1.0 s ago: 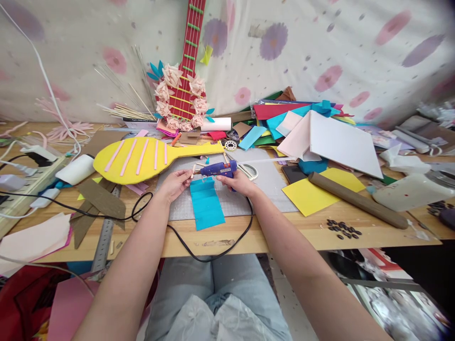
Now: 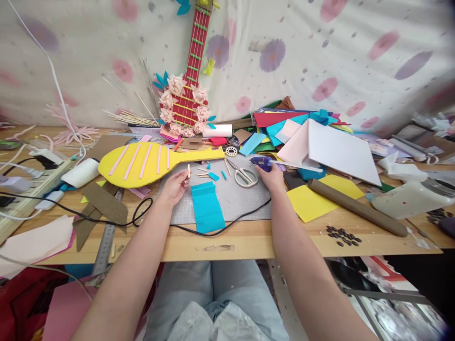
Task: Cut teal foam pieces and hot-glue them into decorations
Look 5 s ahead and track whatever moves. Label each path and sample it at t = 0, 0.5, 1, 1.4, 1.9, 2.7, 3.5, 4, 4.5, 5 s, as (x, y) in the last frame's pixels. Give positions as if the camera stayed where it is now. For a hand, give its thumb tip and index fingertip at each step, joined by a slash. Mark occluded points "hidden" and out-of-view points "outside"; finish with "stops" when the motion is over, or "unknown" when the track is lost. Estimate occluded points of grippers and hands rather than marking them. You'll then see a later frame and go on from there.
teal sheet: (207, 207) (207, 207) (207, 207) (207, 207) (207, 205) (214, 173) (215, 176) (215, 176) (216, 175) (211, 184)
short wooden stick: (189, 170) (182, 168) (178, 166) (202, 156) (221, 167) (198, 175) (196, 179) (196, 179) (195, 177) (200, 178)
left hand: (190, 171)/(190, 174) (182, 169)/(184, 168) (182, 169)/(181, 168) (187, 166)/(189, 170) (200, 184)/(199, 181) (202, 175)/(203, 176) (195, 178)/(201, 178) (197, 176)/(203, 177) (204, 181)/(204, 175) unknown
right hand: (257, 166)/(265, 166) (201, 177)/(208, 162) (175, 175)/(183, 154) (197, 162)/(209, 150) (216, 169)/(226, 158) (196, 184)/(199, 164) (201, 185)/(192, 168) (201, 184)/(192, 170) (197, 186)/(190, 166) (201, 178)/(200, 158)

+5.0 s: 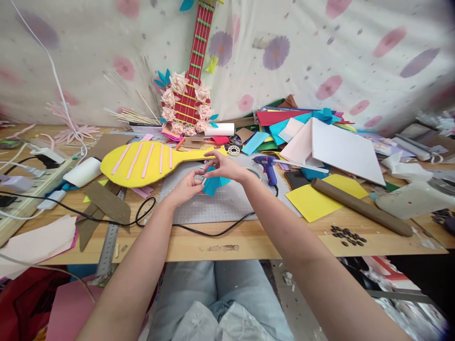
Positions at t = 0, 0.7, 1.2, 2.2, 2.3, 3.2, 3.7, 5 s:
teal sheet: (215, 184) (213, 185) (215, 184) (219, 194) (220, 194) (219, 191) (194, 160) (202, 165)
right hand: (205, 177)/(204, 157) (203, 180)/(197, 165) (202, 176)/(197, 166) (202, 177)/(200, 168) (202, 177)/(202, 169) (201, 177)/(197, 167) (197, 172)/(200, 176) (204, 174)/(205, 182)

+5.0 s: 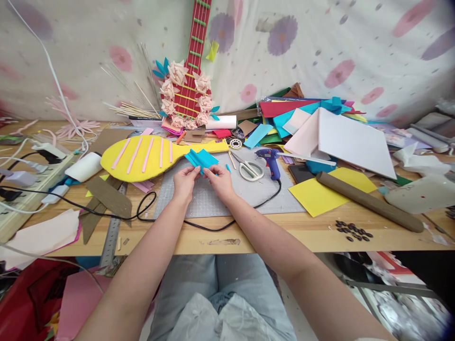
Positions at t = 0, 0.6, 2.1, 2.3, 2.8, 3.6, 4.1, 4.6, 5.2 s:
teal sheet: (201, 159) (201, 160) (204, 155) (202, 157) (201, 162) (192, 163) (194, 162) stops
white-handled scissors: (247, 167) (247, 167) (247, 167) (247, 167) (244, 166) (228, 177) (217, 176) (213, 173) (214, 173)
left hand: (203, 166)/(198, 168) (201, 164)/(198, 166) (201, 165)/(198, 167) (201, 165)/(198, 167) (198, 164)/(195, 166) (192, 160)/(188, 164) (193, 162)/(191, 164) (192, 164)/(191, 165) (196, 165)/(195, 166)
right hand: (204, 168)/(206, 177) (201, 171)/(203, 179) (210, 163)/(209, 169) (209, 163)/(208, 171) (244, 165)/(242, 162) (224, 183)/(229, 186) (211, 179)/(220, 188) (208, 176)/(218, 185) (206, 178)/(219, 183)

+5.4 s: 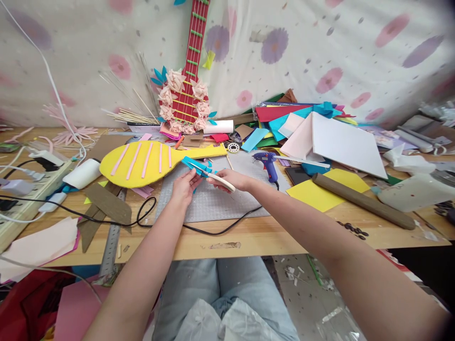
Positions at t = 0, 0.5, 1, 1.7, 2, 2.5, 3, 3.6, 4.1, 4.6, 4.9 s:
short wooden stick: hidden hidden hidden (202, 172) (209, 176) (213, 180) (213, 182) (211, 177) (213, 181) stops
white-handled scissors: (214, 177) (213, 178) (215, 177) (220, 161) (236, 179) (236, 182) (242, 166) (246, 170) stops
left hand: (195, 170)/(195, 170) (197, 169)/(195, 170) (201, 169)/(199, 172) (202, 170)/(200, 172) (213, 182)/(211, 181) (216, 186)/(213, 185) (215, 183)/(212, 183) (213, 178)/(212, 179) (216, 181)/(217, 180) stops
right hand: (204, 181)/(218, 187) (203, 180)/(215, 187) (206, 177)/(215, 188) (212, 165)/(222, 172) (231, 185)/(234, 184) (231, 189)/(239, 189) (234, 170)/(243, 173) (228, 167)/(228, 167) (210, 176)/(214, 176) (209, 177)/(211, 175) (209, 175)/(208, 174)

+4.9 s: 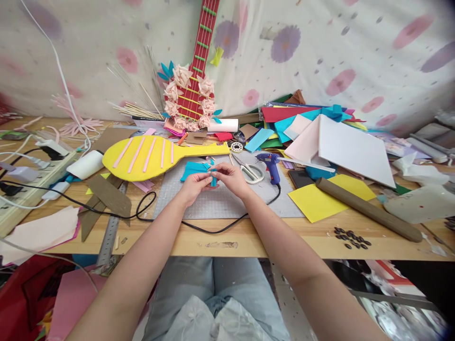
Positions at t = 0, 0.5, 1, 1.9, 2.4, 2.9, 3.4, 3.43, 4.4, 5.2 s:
left hand: (215, 178)/(217, 178) (215, 178)/(217, 178) (213, 180)/(215, 178) (214, 172)/(215, 179) (210, 169)/(211, 175) (209, 169)/(211, 172) (208, 169)/(210, 173) (208, 170)/(210, 173) (209, 170)/(210, 170) (207, 168)/(207, 168)

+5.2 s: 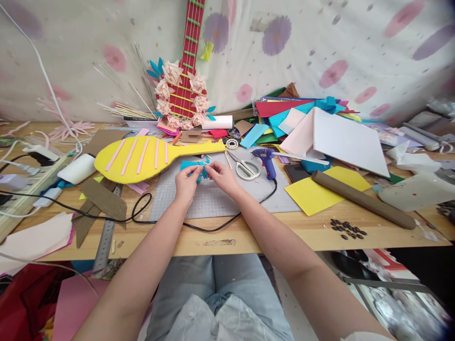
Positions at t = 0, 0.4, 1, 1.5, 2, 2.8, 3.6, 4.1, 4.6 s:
blue hot glue gun: (264, 155) (264, 155) (264, 155) (264, 155) (264, 155) (264, 155) (264, 155) (265, 157) (267, 144)
short wooden stick: (203, 172) (204, 173) (203, 174) (202, 173) (200, 174) (200, 176) (199, 176) stops
left hand: (202, 167)/(202, 167) (204, 166)/(204, 166) (205, 166)/(204, 168) (203, 165)/(200, 168) (200, 163)/(199, 167) (203, 167)/(200, 168) (200, 165)/(197, 167) (190, 162)/(186, 164) (196, 166)/(191, 167)
right hand: (205, 167)/(207, 172) (205, 169)/(208, 171) (205, 171)/(207, 173) (201, 173)/(206, 170) (201, 177)/(204, 174) (199, 178)/(203, 175) (200, 178)/(203, 177) (263, 167)/(274, 173) (260, 150)/(259, 154)

